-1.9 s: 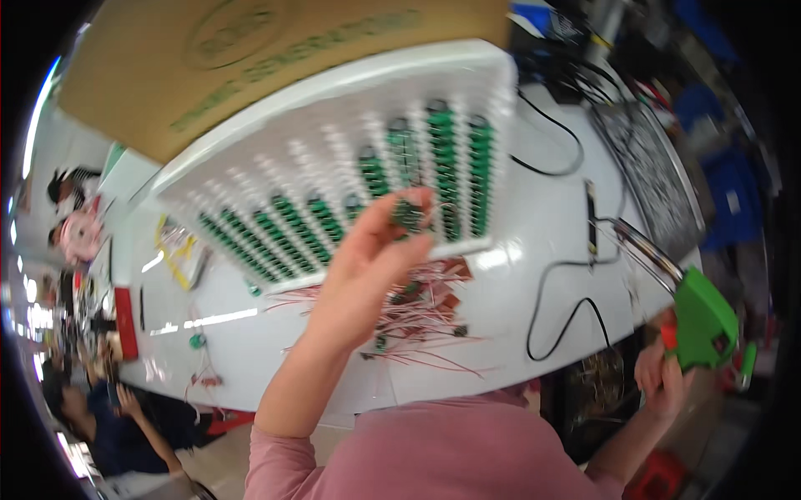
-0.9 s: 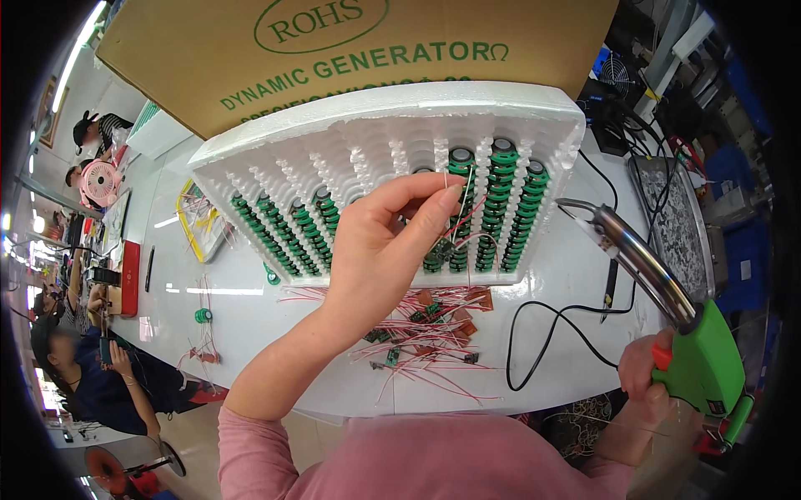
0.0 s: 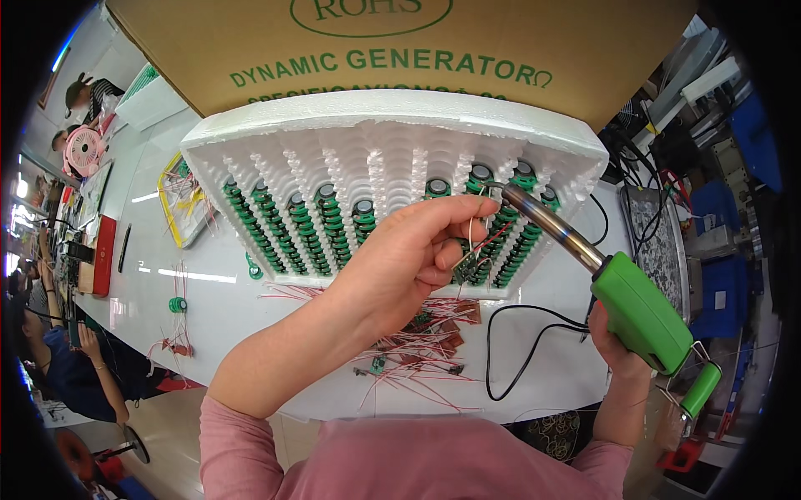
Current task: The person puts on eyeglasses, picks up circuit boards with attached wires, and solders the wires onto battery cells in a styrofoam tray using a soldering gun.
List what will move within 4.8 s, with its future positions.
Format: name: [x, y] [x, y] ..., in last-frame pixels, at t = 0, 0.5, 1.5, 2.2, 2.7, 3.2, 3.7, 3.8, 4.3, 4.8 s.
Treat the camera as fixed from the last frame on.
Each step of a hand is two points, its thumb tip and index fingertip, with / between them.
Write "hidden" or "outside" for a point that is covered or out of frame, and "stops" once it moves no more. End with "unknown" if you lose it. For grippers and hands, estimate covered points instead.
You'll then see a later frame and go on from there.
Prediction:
green soldering gun: [632, 304] [627, 309] [622, 320] [625, 317] [629, 309] [617, 319] [614, 323] [593, 329] [602, 333] [587, 347]
small circuit board with red and white wires: [466, 269] [465, 274] [449, 285] [442, 291] [440, 291] stops
left hand: [472, 204]/[484, 214] [462, 208]/[471, 226] [437, 224]/[458, 227] [426, 233]/[451, 237] [425, 234]/[448, 237] [425, 236]/[449, 241] [424, 236]/[449, 241] [419, 236]/[444, 241] [420, 235]/[445, 240] [421, 240]/[441, 245]
right hand: [598, 342]/[599, 300] [589, 335]/[594, 298] [568, 339]/[582, 306] [566, 345]/[579, 306] [576, 321]/[582, 308] [565, 321]/[566, 314] [571, 327]/[571, 298] [538, 344]/[542, 300] [573, 318]/[573, 317] [536, 346]/[556, 313]

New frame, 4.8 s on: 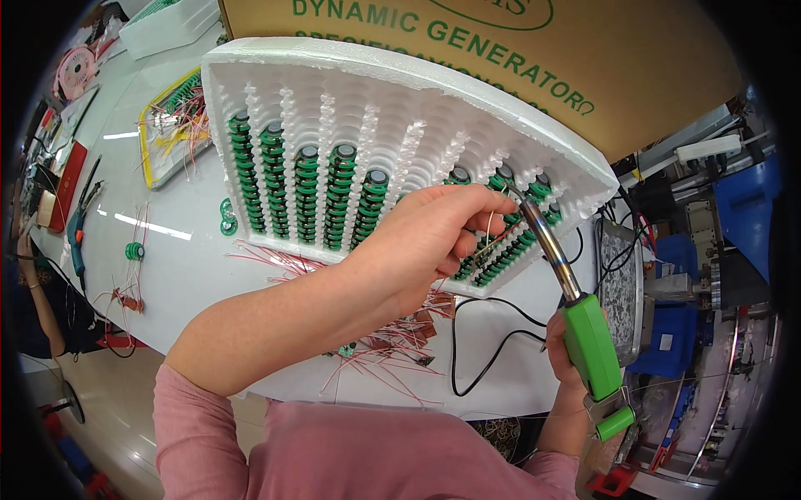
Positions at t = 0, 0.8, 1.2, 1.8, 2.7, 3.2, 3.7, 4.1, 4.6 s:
green soldering gun: [589, 340] [610, 351] [625, 369] [636, 407] [608, 459] [628, 418] [630, 387] [625, 391] [647, 394]
small circuit board with red and white wires: [467, 267] [463, 269] [452, 260] [426, 287] [173, 294] [124, 292] stops
round green battery cell: [504, 172] [504, 172] [504, 172] [509, 229] [134, 250] [135, 242] stops
left hand: [497, 202]/[503, 214] [504, 203]/[511, 214] [548, 217]/[536, 213] [538, 339]/[534, 330] [121, 305]/[112, 298] [483, 373]/[494, 366] [495, 373]/[506, 367] [471, 370]/[482, 365] [424, 350]/[435, 342]
right hand: [540, 336]/[565, 306] [554, 343]/[569, 335] [578, 353]/[596, 331] [586, 380]/[598, 360] [555, 444]/[562, 426] [598, 440]/[600, 407] [615, 409]/[605, 383] [607, 413]/[599, 384] [621, 423]/[615, 382]

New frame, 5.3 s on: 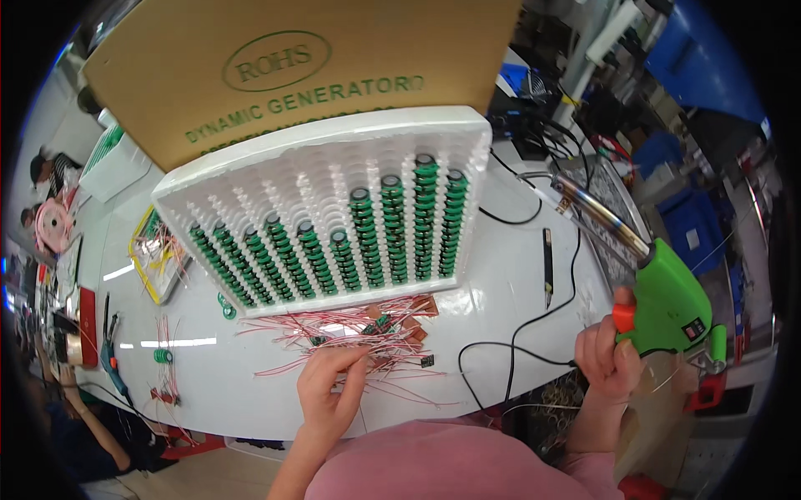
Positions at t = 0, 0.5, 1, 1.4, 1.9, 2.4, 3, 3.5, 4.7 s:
green soldering gun: [663, 294] [626, 295] [590, 288] [586, 291] [580, 293] [585, 292] [579, 298] [617, 325] [602, 421]
left hand: [362, 361]/[364, 351] [418, 333]/[423, 325] [429, 333]/[435, 327] [425, 334]/[431, 327] [424, 333]/[429, 327] [422, 334]/[428, 329] [423, 334]/[428, 329] [378, 351]/[382, 342] [325, 371]/[324, 363]
right hand: [626, 343]/[611, 281] [611, 320]/[606, 301] [574, 310]/[573, 300] [569, 314]/[569, 300] [565, 316]/[567, 302] [568, 315]/[567, 302] [563, 322]/[565, 309] [593, 366]/[578, 319] [592, 406]/[589, 410]

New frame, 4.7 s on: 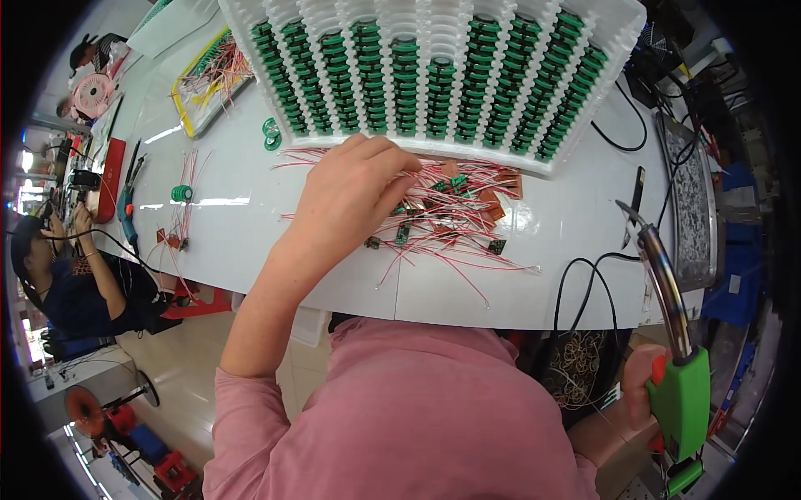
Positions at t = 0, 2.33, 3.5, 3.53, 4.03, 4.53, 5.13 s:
green soldering gun: [682, 387] [729, 363] [744, 242] [743, 239] [738, 225] [750, 264] hidden
small circuit board with red and white wires: hidden outside [685, 284] [677, 277] [681, 273] [697, 324] [706, 392]
left hand: [407, 178]/[409, 166] [204, 10]/outside [661, 280]/[667, 252] [661, 280]/[670, 253] [644, 279]/[673, 261] [692, 370]/[723, 373] [707, 371]/[724, 365]
right hand: [682, 363]/[672, 369] [681, 345]/[681, 342] [699, 289]/[708, 219] [699, 286]/[708, 216] [699, 275]/[698, 206] [703, 323]/[696, 297] unknown

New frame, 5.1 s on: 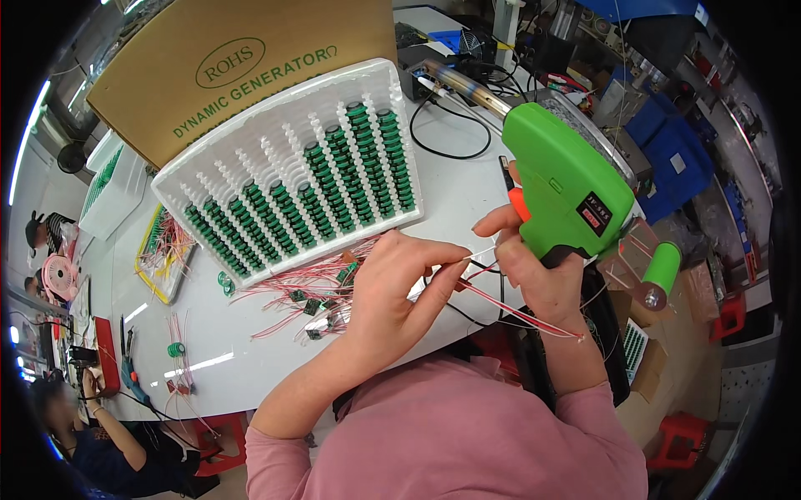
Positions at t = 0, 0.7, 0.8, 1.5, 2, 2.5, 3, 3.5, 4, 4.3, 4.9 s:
green soldering gun: [561, 175] [529, 172] [531, 166] [505, 130] [425, 147] [388, 151] [394, 165] [385, 169] [395, 169] stops
small circuit board with red and white wires: [458, 284] [438, 274] [431, 274] [320, 176] [296, 155] [297, 163] [292, 171] [290, 176] [288, 181] stops
left hand: [457, 272]/[458, 259] [450, 253]/[449, 239] [438, 249]/[443, 240] [318, 157]/[323, 157] [292, 134]/[296, 137] [292, 142]/[290, 146] [288, 148]/[285, 151] [285, 152]/[283, 156] [283, 155]/[281, 158] stops
right hand: [505, 242]/[510, 168] [465, 239]/[475, 173] [458, 230]/[475, 165] [464, 165]/[462, 147] [407, 167]/[404, 140] [379, 159]/[370, 139] [380, 168]/[381, 156] [372, 173]/[375, 162] [378, 172]/[382, 164] [380, 178]/[375, 163] [380, 176]/[383, 170]

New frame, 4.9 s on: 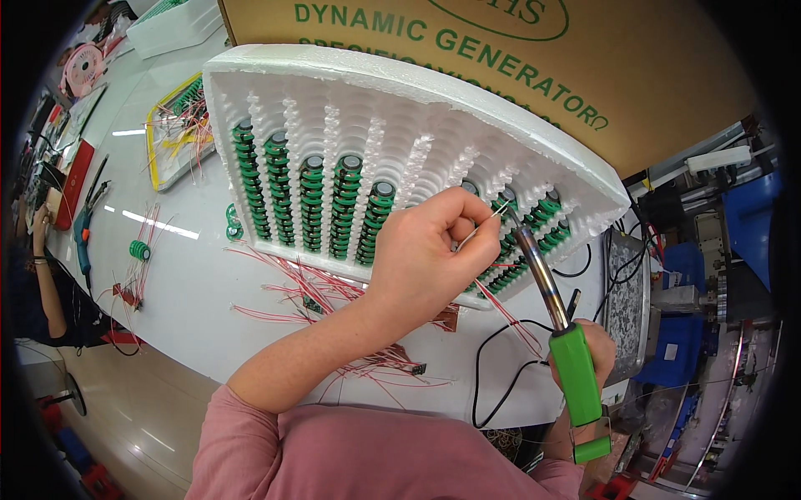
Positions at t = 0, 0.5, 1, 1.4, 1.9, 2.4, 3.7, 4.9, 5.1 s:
green soldering gun: [574, 369] [590, 375] [594, 376] [603, 372] [645, 332] [643, 311] [635, 302] stops
small circuit board with red and white wires: [469, 282] [475, 284] [474, 284] [473, 266] [480, 268] [472, 273] [462, 277] stops
left hand: [487, 228]/[481, 231] [492, 229]/[486, 232] [492, 228]/[487, 231] [493, 228]/[491, 220] [511, 221]/[517, 219] [493, 209]/[505, 218] [486, 215]/[499, 223] stops
right hand: [555, 345]/[564, 344] [573, 345]/[573, 337] [574, 345]/[575, 346] [577, 341]/[578, 348] [608, 361]/[602, 305] [605, 350]/[594, 292] [604, 346]/[588, 290] stops

